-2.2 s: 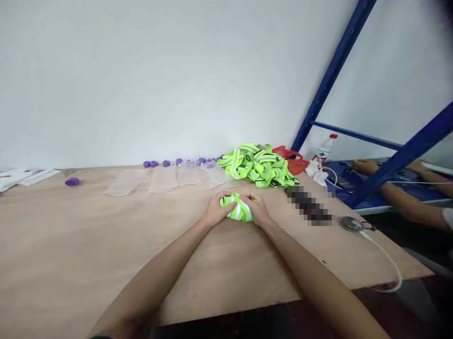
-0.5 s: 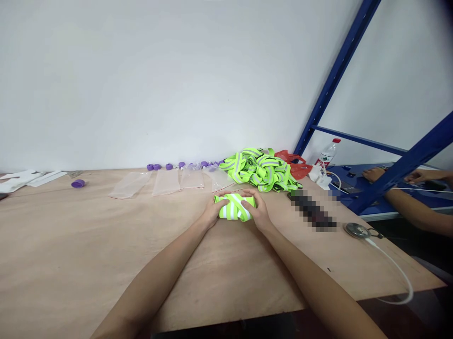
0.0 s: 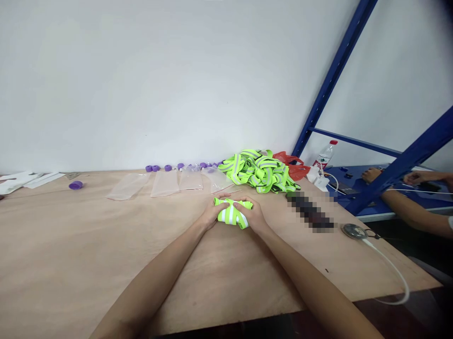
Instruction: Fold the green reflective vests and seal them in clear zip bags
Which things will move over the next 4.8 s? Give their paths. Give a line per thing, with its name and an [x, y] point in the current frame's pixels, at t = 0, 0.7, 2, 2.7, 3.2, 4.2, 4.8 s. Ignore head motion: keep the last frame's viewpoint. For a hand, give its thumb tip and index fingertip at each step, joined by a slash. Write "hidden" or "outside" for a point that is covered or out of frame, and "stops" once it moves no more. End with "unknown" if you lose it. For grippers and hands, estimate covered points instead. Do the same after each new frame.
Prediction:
left hand: [231, 204]/[230, 195] [230, 198]/[227, 198] [233, 198]/[229, 201] [233, 198]/[228, 200] [231, 196]/[222, 192] [206, 191]/[208, 184] [123, 206]/[124, 198]
right hand: [234, 203]/[235, 202] [236, 200]/[241, 208] [239, 200]/[241, 206] [236, 202]/[229, 200] [238, 199]/[237, 196] [242, 197]/[243, 196] [240, 199]/[242, 196]

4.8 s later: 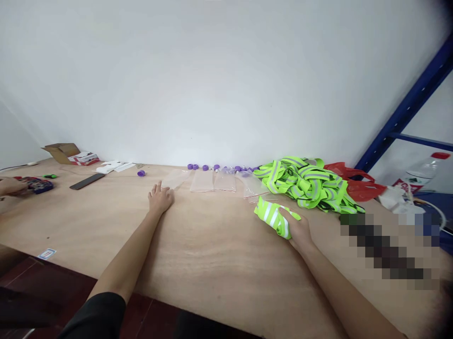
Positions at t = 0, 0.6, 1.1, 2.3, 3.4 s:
green reflective vest: [274, 218] [274, 219] [273, 218] [264, 225] [249, 237]
clear zip bag: [172, 181] [172, 181] [177, 176] [234, 193] [229, 197]
left hand: [169, 195]/[170, 189] [167, 192]/[166, 188] [171, 189]/[172, 184] [221, 209]/[232, 209] [236, 222]/[251, 212]
right hand: [276, 209]/[279, 207] [276, 209]/[278, 207] [277, 208]/[278, 208] [271, 223]/[265, 213] [250, 235]/[239, 229]

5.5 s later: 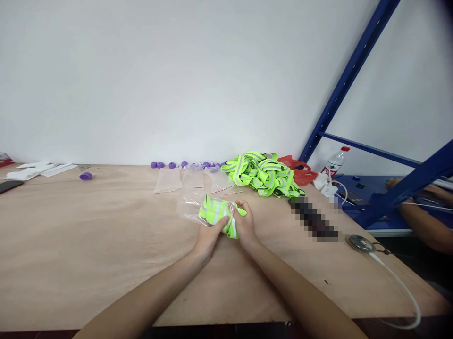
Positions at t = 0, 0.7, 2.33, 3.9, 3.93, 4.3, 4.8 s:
green reflective vest: [220, 215] [209, 209] [204, 203] [206, 204] stops
clear zip bag: [204, 208] [194, 196] [199, 198] [206, 204] [206, 205] [209, 205] [210, 205]
left hand: [228, 215]/[221, 206] [211, 203]/[208, 199] [211, 203]/[207, 200] [219, 211]/[214, 208] [219, 211]/[214, 208] [222, 213]/[217, 208] unknown
right hand: [230, 204]/[235, 205] [218, 217]/[220, 203] [220, 216]/[224, 214] [212, 229]/[220, 237] [212, 228]/[220, 236] [214, 229]/[222, 236] [214, 233]/[217, 236]

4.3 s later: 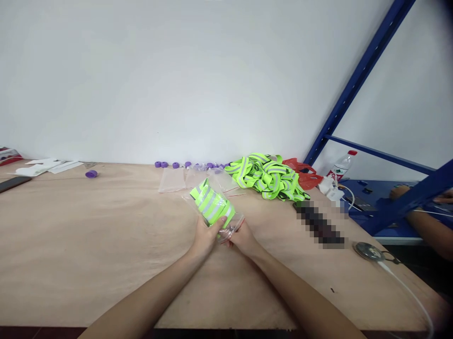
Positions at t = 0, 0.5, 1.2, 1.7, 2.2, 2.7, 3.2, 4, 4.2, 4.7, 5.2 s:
green reflective vest: [212, 204] [213, 204] [208, 199] [205, 195] [206, 196] [207, 197] [207, 197] [207, 197] [208, 198] [209, 199] [212, 200]
clear zip bag: [213, 206] [214, 206] [210, 202] [207, 199] [208, 199] [209, 200] [209, 200] [208, 200] [209, 200] [211, 201] [214, 202]
right hand: [218, 230]/[226, 238] [217, 235]/[221, 237] [223, 223]/[224, 230] [232, 209]/[233, 215] [234, 209]/[234, 215] [234, 208]/[235, 215] [234, 210]/[235, 214] [230, 213]/[230, 218] [229, 215]/[230, 220] [223, 218]/[225, 228] [213, 231]/[216, 240]

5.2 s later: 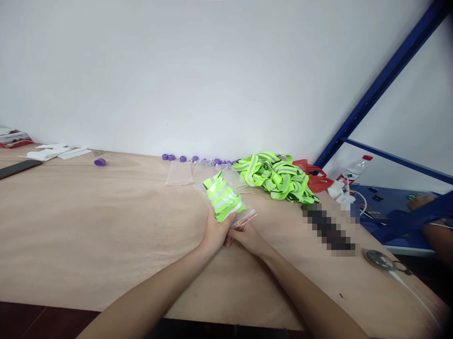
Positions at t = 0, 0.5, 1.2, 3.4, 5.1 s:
green reflective vest: [224, 198] [224, 196] hidden [153, 170] [153, 170]
clear zip bag: [225, 200] [225, 198] hidden [152, 172] [152, 172]
green reflective vest: hidden hidden hidden [286, 128] [201, 235]
right hand: [223, 228]/[225, 238] [227, 226]/[224, 236] [242, 207]/[232, 213] outside [264, 221]/[262, 220]

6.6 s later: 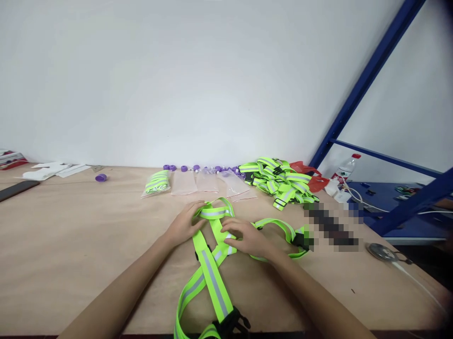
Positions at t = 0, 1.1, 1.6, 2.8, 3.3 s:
green reflective vest: [221, 247] [227, 242] [229, 244] [231, 249] [232, 249]
left hand: [205, 219]/[209, 204] [204, 216]/[205, 203] [198, 208]/[200, 210] [207, 221]/[211, 221] [206, 210]/[203, 220]
right hand: [225, 240]/[220, 234] [233, 225]/[232, 227] [235, 221]/[234, 225] [225, 243]/[224, 232] [221, 249]/[225, 237]

